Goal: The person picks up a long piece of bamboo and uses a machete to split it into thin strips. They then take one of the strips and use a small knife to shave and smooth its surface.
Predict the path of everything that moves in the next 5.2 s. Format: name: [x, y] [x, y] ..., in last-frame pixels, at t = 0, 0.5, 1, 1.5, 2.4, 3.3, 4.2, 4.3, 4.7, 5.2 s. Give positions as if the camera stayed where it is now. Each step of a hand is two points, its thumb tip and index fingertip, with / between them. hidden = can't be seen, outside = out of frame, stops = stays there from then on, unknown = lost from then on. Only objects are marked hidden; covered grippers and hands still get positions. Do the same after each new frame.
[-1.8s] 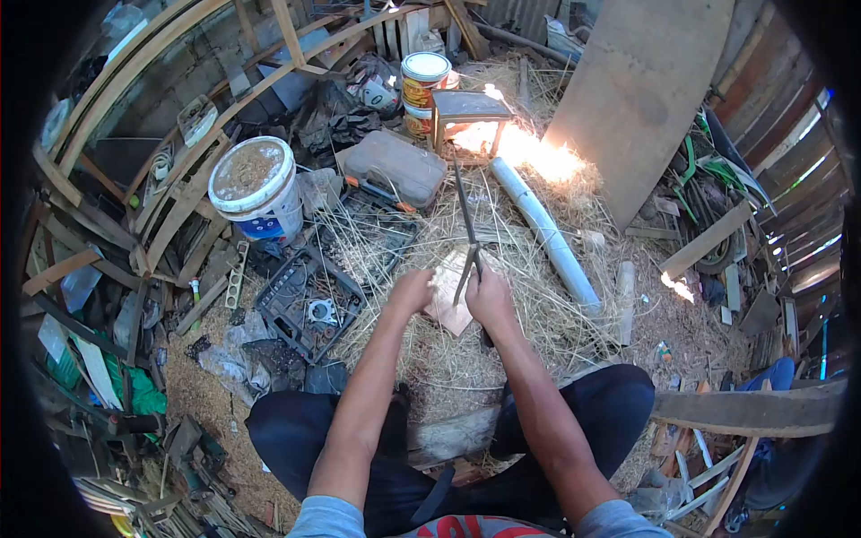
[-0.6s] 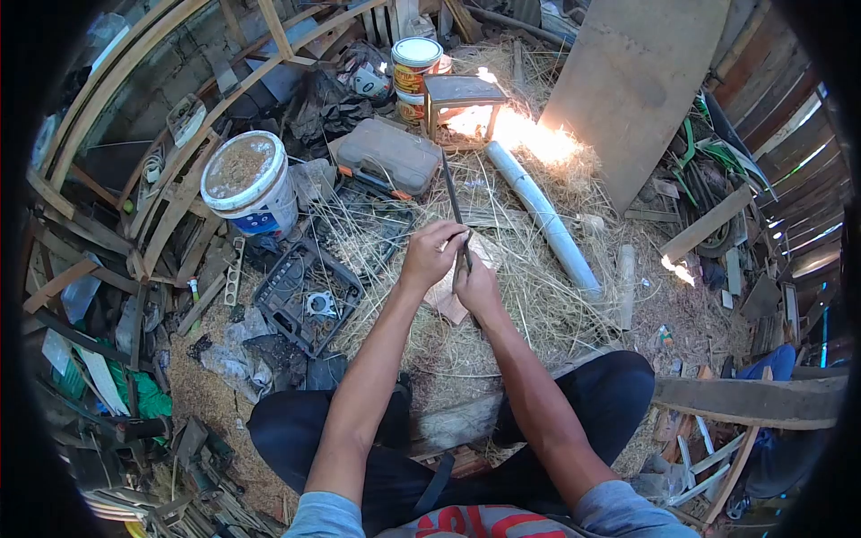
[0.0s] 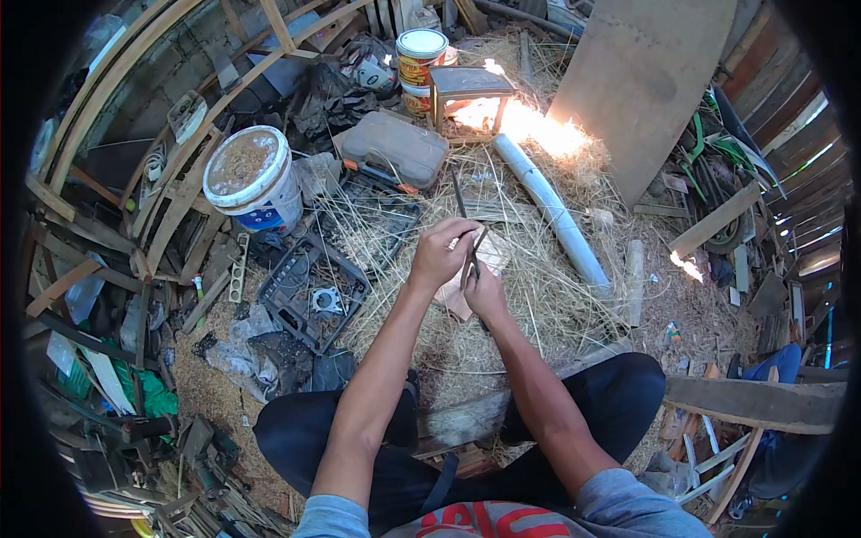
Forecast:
black curved machete: [464, 222] [462, 262] [458, 273] [462, 286] [463, 306] [462, 329] stops
small knife with dark handle: hidden [497, 298] [497, 298] [497, 298] [497, 298] [496, 303] [526, 260] [530, 253] [550, 225] [507, 155]
long thin bamboo strip: [470, 262] [470, 240] [464, 242] [459, 228] [401, 272] [446, 264] [426, 225] [419, 208] [353, 170] [330, 285]
thin bamboo strip: hidden hidden hidden hidden [407, 260] hidden [438, 332] stops
left hand: [474, 233]/[476, 224] [483, 233]/[479, 217] [461, 211]/[474, 219] [450, 196]/[462, 203] [395, 253]/[399, 250] [447, 267]/[442, 263] [427, 205]/[431, 197] [421, 195]/[424, 182] [350, 147]/[346, 120] [318, 252]/[307, 182]
right hand: [472, 274]/[471, 257] [464, 286]/[464, 281] [462, 292]/[463, 290] [470, 320]/[472, 321] [463, 343]/[477, 333] [486, 316]/[502, 310] [491, 311]/[498, 311] [500, 307]/[507, 306] [551, 227]/[560, 228] [525, 194]/[523, 173]

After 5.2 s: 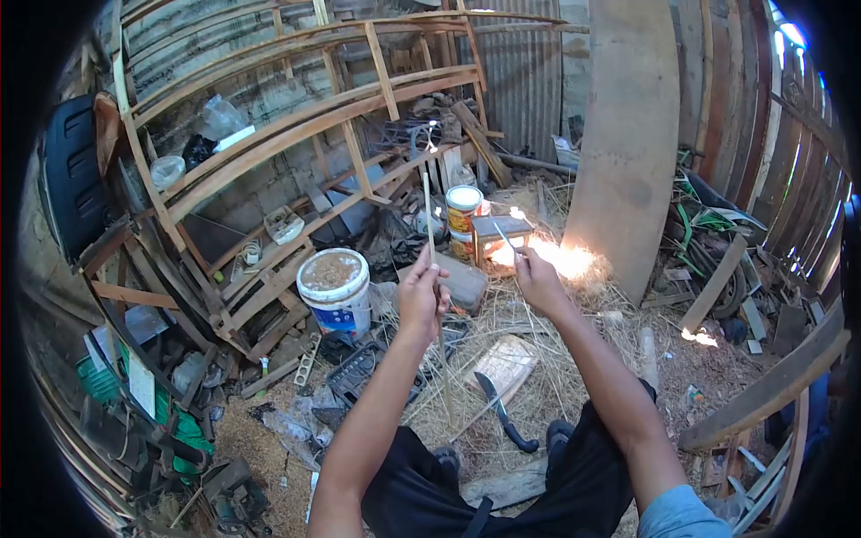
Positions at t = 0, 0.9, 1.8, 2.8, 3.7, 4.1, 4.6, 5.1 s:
small knife with dark handle: [513, 247] [445, 281] [448, 309] [444, 309] [481, 257] [443, 310] [449, 292] [485, 256]
long thin bamboo strip: [436, 289] [422, 308] [433, 316] [422, 326] [435, 349] [421, 329] [426, 327] [433, 349]
left hand: [437, 268]/[430, 247] [419, 285]/[425, 268] [436, 295]/[446, 280] [427, 295]/[436, 274] [449, 310]/[461, 289] [425, 296]/[435, 276] [431, 297]/[442, 278] [447, 306]/[460, 287]
right hand: [519, 258]/[519, 251] [459, 296]/[439, 266] [476, 309]/[442, 293] [462, 316]/[436, 295] [498, 269]/[480, 250] [464, 316]/[438, 292] [475, 298]/[448, 280] [507, 269]/[483, 246]

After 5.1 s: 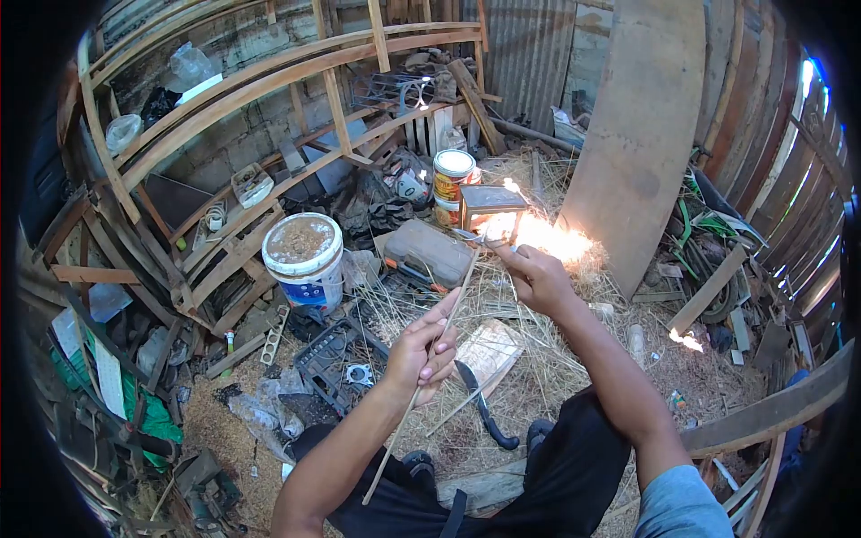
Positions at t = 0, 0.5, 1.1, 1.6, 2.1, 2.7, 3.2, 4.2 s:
small knife with dark handle: [484, 242] [443, 294] [529, 252] [437, 314] [550, 240] [454, 318] [445, 337] [549, 245]
long thin bamboo strip: [422, 377] [417, 391] [413, 399] [420, 400] [410, 407] [416, 412] [421, 407] [407, 411]
left hand: [443, 323]/[459, 294] [435, 309]/[446, 302] [426, 320]/[442, 293] [434, 332]/[450, 302] [427, 335]/[442, 303] [432, 344]/[448, 311] [429, 341]/[445, 308] [424, 341]/[438, 309]
right hand: [518, 270]/[493, 240] [484, 309]/[451, 293] [529, 256]/[524, 229] [482, 331]/[444, 309] [550, 248]/[542, 251] [469, 318]/[467, 308] [458, 338]/[461, 333] [550, 240]/[544, 253]

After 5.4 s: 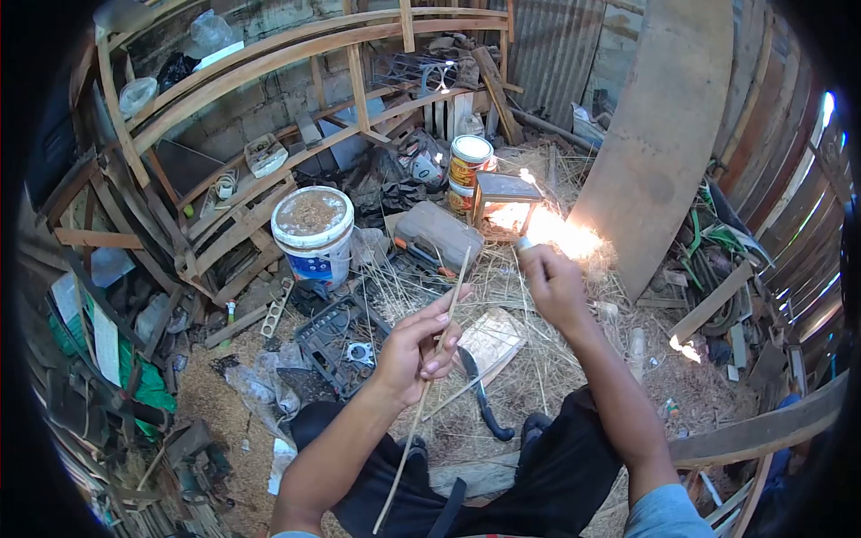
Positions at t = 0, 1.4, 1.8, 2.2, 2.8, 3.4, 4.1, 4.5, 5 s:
small knife with dark handle: [527, 250] [455, 325] [565, 215] [463, 317] [536, 254] [453, 300] [443, 323] [517, 259] [442, 338]
long thin bamboo strip: [426, 386] [427, 393] [436, 423] [426, 400] [434, 401] [427, 403] stops
left hand: [446, 319]/[464, 291] [446, 329]/[458, 293] [464, 359]/[476, 320] [443, 333]/[452, 294] [453, 342]/[463, 299] [450, 340]/[459, 311] [441, 335]/[451, 298] stops
right hand: [525, 259]/[524, 265] [464, 333]/[477, 326] [566, 222]/[565, 230] [474, 327]/[477, 318] [541, 253]/[532, 245] [494, 316]/[464, 290] [485, 340]/[450, 317] [516, 279]/[507, 245] [482, 345]/[446, 322]

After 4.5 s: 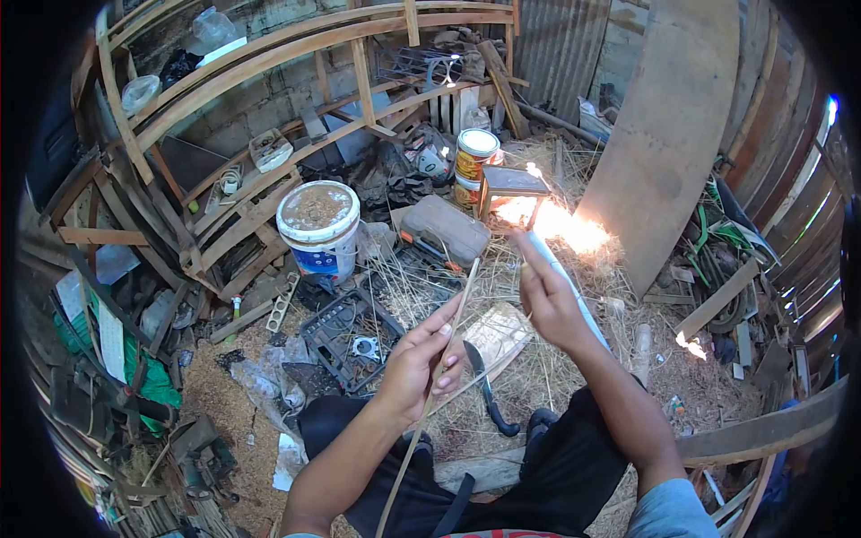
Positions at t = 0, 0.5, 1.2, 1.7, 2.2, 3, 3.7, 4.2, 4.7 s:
small knife with dark handle: [525, 253] [448, 333] [440, 336] [568, 221] [446, 331] [443, 340] [441, 334] [489, 270] [542, 250]
long thin bamboo strip: [432, 395] [429, 396] [419, 401] [421, 419] [422, 400] [422, 401] [424, 398] [427, 399] [442, 426]
left hand: [451, 329]/[464, 296] [450, 332]/[459, 295] [438, 334]/[450, 294] [448, 344]/[466, 302] [437, 337]/[449, 300] [439, 338]/[456, 304] [439, 329]/[452, 298] [444, 332]/[460, 299] [473, 363]/[488, 328]
right hand: [523, 274]/[515, 239] [489, 341]/[452, 317] [473, 354]/[439, 326] [563, 241]/[560, 208] [489, 341]/[452, 312] [486, 350]/[447, 320] [478, 355]/[445, 319] [503, 305]/[493, 266] [545, 261]/[539, 228]

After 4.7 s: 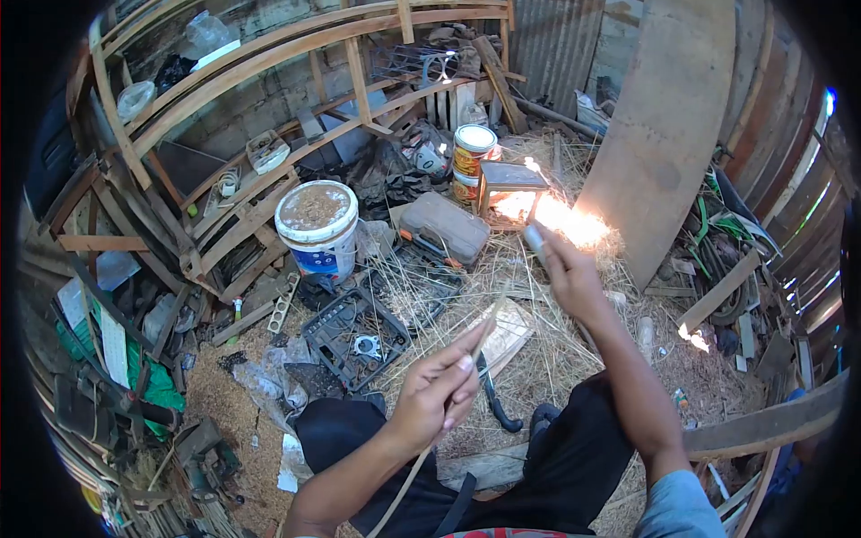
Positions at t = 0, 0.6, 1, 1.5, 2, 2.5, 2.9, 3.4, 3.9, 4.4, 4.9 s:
small knife with dark handle: [540, 245] [526, 240] [498, 286] [519, 284] [503, 280] [503, 251] [525, 238] [529, 240] [461, 276] [519, 251] [494, 270]
long thin bamboo strip: [440, 424] [429, 430] [414, 382] [408, 297] [387, 273] [401, 253] [428, 212] [503, 238] [444, 236] [510, 248] [462, 231]
left hand: [469, 361]/[485, 325] [463, 361]/[482, 319] [417, 304]/[435, 286] [385, 266]/[396, 257] [386, 247]/[399, 245] [403, 263]/[410, 257] [421, 280]/[422, 253] [471, 322]/[489, 302] [442, 287]/[451, 263] [482, 325]/[492, 298] [447, 308]/[458, 273]
right hand: [542, 256]/[536, 223] [529, 258]/[522, 223] [492, 284]/[485, 267] [506, 289]/[508, 281] [491, 281]/[501, 270] [502, 249]/[497, 256] [502, 239]/[501, 245] [505, 240]/[502, 243] [483, 303]/[461, 263] [501, 259]/[490, 251] [492, 282]/[486, 241]

